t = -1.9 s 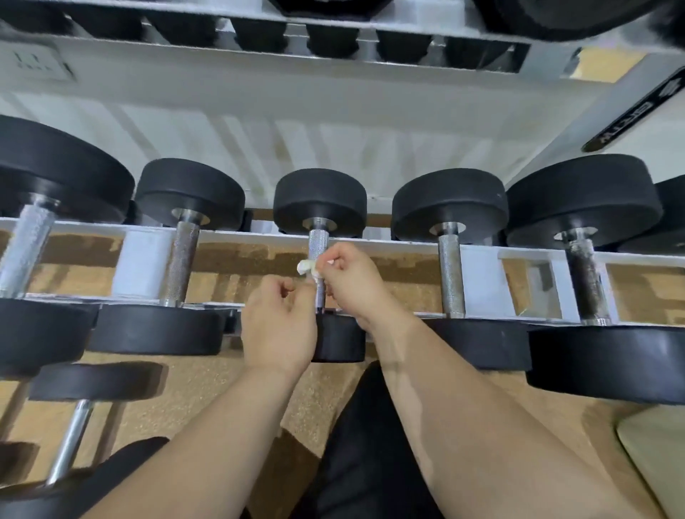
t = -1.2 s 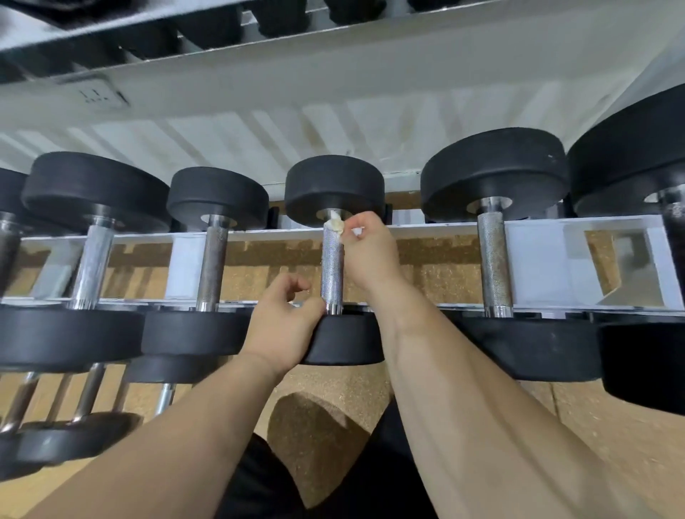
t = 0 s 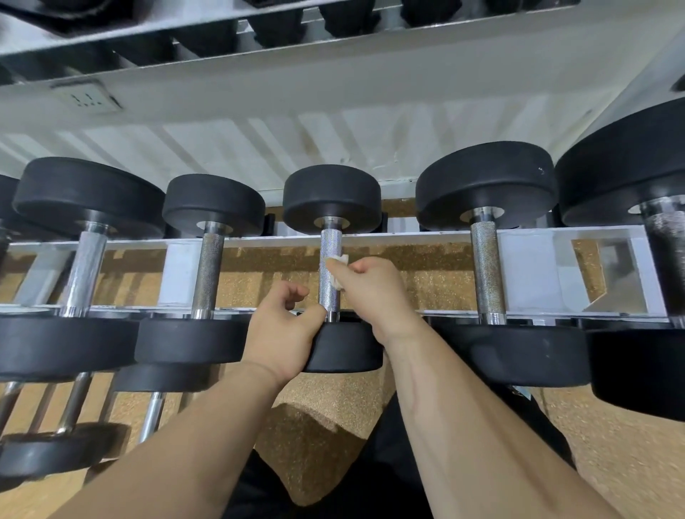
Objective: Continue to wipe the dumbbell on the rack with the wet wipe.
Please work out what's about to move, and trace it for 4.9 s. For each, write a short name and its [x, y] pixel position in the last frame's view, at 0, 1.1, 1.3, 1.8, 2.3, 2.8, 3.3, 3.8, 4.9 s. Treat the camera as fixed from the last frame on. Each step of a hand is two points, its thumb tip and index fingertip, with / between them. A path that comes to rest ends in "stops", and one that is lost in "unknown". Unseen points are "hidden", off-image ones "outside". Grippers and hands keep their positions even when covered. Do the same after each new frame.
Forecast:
small white wet wipe: [338, 272] [338, 256] [336, 262] [323, 241] [320, 274] [321, 299] [276, 289] [227, 279] [189, 265]
left hand: [321, 305]/[313, 295] [322, 306]/[313, 298] [323, 305]/[312, 297] [322, 305]/[308, 299] [320, 294]/[299, 300] [317, 293]/[299, 300] [288, 301]/[296, 296] [167, 275]/[169, 282] [124, 281]/[137, 300]
right hand: [330, 268]/[348, 293] [335, 255]/[338, 254] [332, 260]/[333, 260] [326, 250]/[323, 252] [322, 282]/[322, 286] [321, 294]/[320, 301] [321, 284]/[325, 301] [228, 268]/[234, 282] [189, 273]/[204, 275]

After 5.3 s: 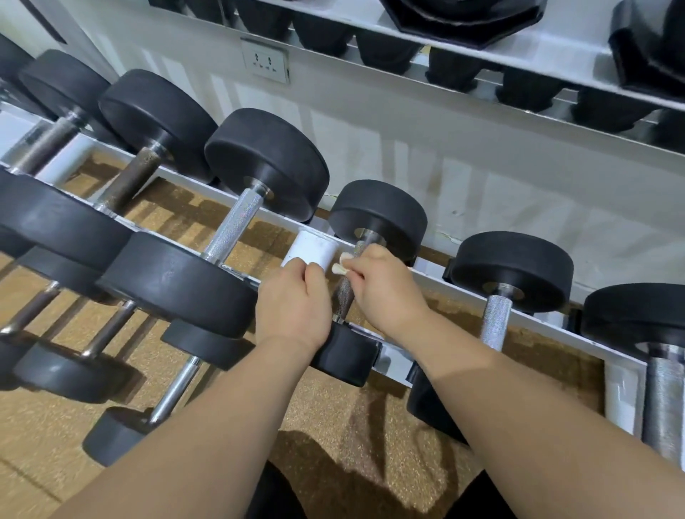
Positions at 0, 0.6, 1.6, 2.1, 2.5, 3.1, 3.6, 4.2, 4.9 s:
small white wet wipe: [341, 264] [334, 274] [346, 275] [350, 273] [353, 266] [345, 272] [354, 251] [351, 263] [346, 267]
left hand: [308, 264]/[309, 289] [306, 267]/[304, 290] [321, 272]/[318, 294] [329, 277]/[321, 299] [328, 277]/[320, 299] [324, 275]/[316, 297] [324, 272]/[319, 295] [330, 302]/[301, 295] [358, 350]/[289, 283]
right hand: [348, 270]/[342, 270] [347, 279]/[342, 282] [354, 285]/[342, 273] [351, 288]/[338, 271] [351, 275]/[345, 269] [353, 274]/[341, 270] [359, 251]/[357, 250] [355, 265]/[348, 259] [347, 264]/[345, 264]

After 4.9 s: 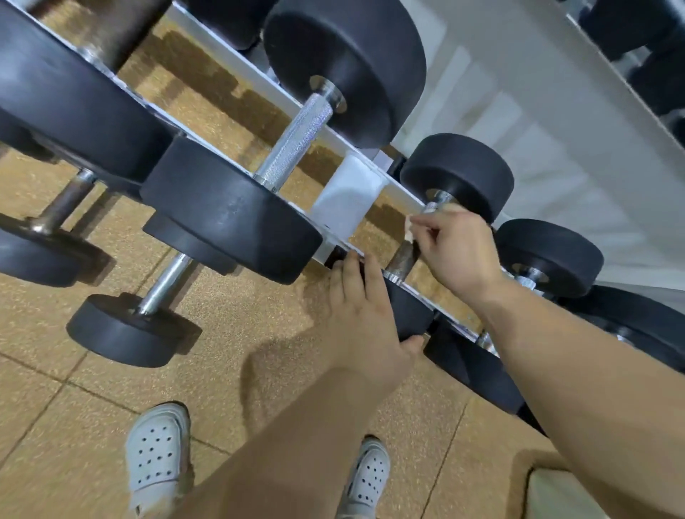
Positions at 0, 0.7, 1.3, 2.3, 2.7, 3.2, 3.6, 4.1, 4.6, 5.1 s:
small white wet wipe: [411, 227] [396, 249] [420, 214] [432, 218] [416, 227] [413, 243] [416, 257] [409, 249] [400, 259] [401, 269]
left hand: [424, 323]/[364, 242] [424, 333]/[368, 248] [422, 290]/[367, 239] [405, 267]/[370, 232] [403, 266]/[369, 234] [404, 266]/[370, 235] [403, 267]/[372, 240] [405, 268]/[373, 241] [404, 269]/[372, 242] [410, 253]/[377, 228]
right hand: [415, 225]/[409, 221] [397, 254]/[391, 253] [426, 216]/[420, 214] [435, 222]/[433, 222] [426, 225]/[426, 231] [423, 222]/[433, 217] [414, 250]/[419, 242] [414, 252]/[419, 251] [403, 263]/[409, 264] [407, 273]/[410, 275]

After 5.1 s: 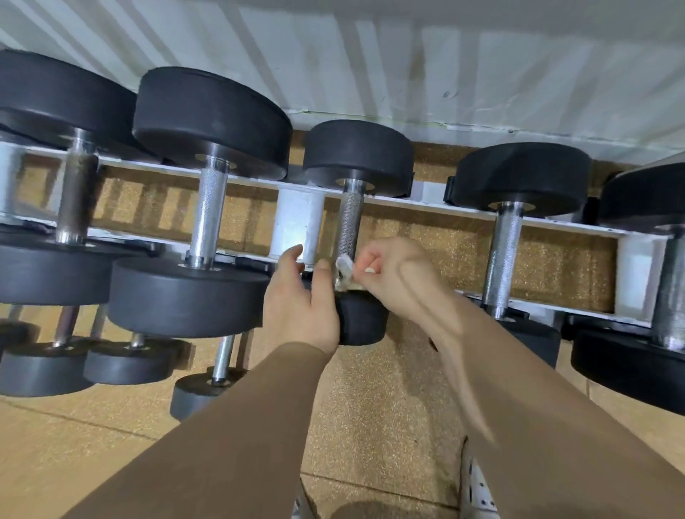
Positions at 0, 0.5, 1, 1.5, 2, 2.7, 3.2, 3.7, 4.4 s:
small white wet wipe: [346, 272] [264, 249] [198, 211] [196, 206] [187, 228] [196, 188] [190, 197] [192, 191] [194, 184]
left hand: [318, 262]/[303, 246] [224, 319]/[231, 297] [142, 238]/[153, 235] [157, 237]/[160, 239] [148, 242]/[161, 246] [150, 242]/[159, 249] [147, 245]/[158, 252] [148, 244]/[159, 253] [157, 241]/[156, 247]
right hand: [355, 273]/[356, 274] [265, 228]/[262, 225] [201, 215]/[194, 206] [193, 198]/[201, 201] [194, 226]/[189, 227] [199, 185]/[190, 179] [197, 197]/[191, 196] [192, 238]/[181, 241] [191, 181]/[193, 177]

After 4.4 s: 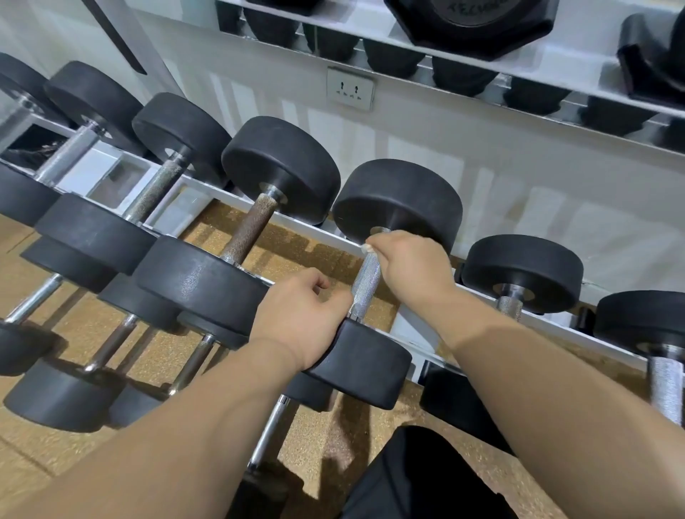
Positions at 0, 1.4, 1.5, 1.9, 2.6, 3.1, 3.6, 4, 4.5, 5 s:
small white wet wipe: [368, 249] [361, 292] [369, 282] [362, 285] [380, 255] [370, 263] [358, 283] [349, 297] [356, 268] [357, 282]
left hand: [344, 289]/[332, 295] [336, 287]/[335, 301] [338, 287]/[336, 304] [344, 291]/[339, 302] [335, 289]/[336, 301] [337, 289]/[336, 305] [338, 286]/[326, 293] [335, 287]/[325, 298] [330, 291]/[321, 301] [331, 284]/[322, 290]
right hand: [371, 246]/[366, 244] [370, 293]/[370, 304] [372, 283]/[378, 285] [365, 285]/[372, 284] [382, 257]/[386, 258] [371, 266]/[379, 263] [353, 287]/[352, 295] [360, 297]/[350, 285] [373, 286]/[357, 281] [376, 273]/[357, 273]

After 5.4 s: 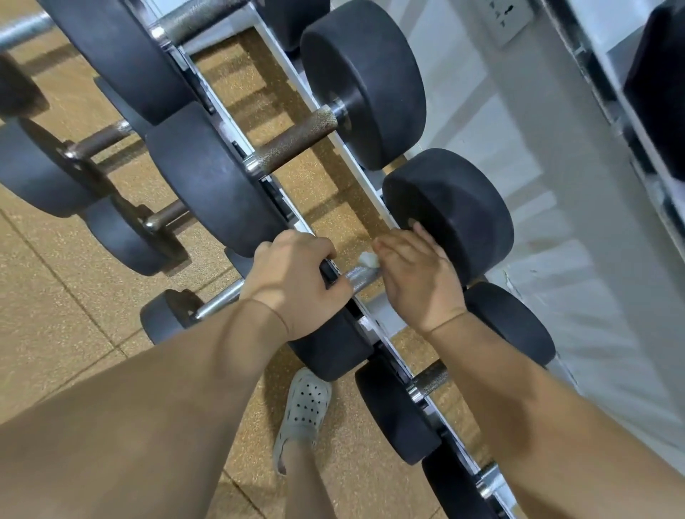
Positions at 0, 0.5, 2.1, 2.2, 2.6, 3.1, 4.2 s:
small white wet wipe: [368, 259] [356, 270] hidden [412, 241] [394, 252] [372, 273] [300, 132]
left hand: [346, 271]/[332, 264] [345, 273]/[334, 261] [346, 278]/[333, 264] [345, 278]/[333, 262] [345, 279]/[331, 262] [345, 278]/[330, 263] [256, 116]/[232, 128]
right hand: [387, 263]/[376, 242] [374, 282]/[366, 252] unknown

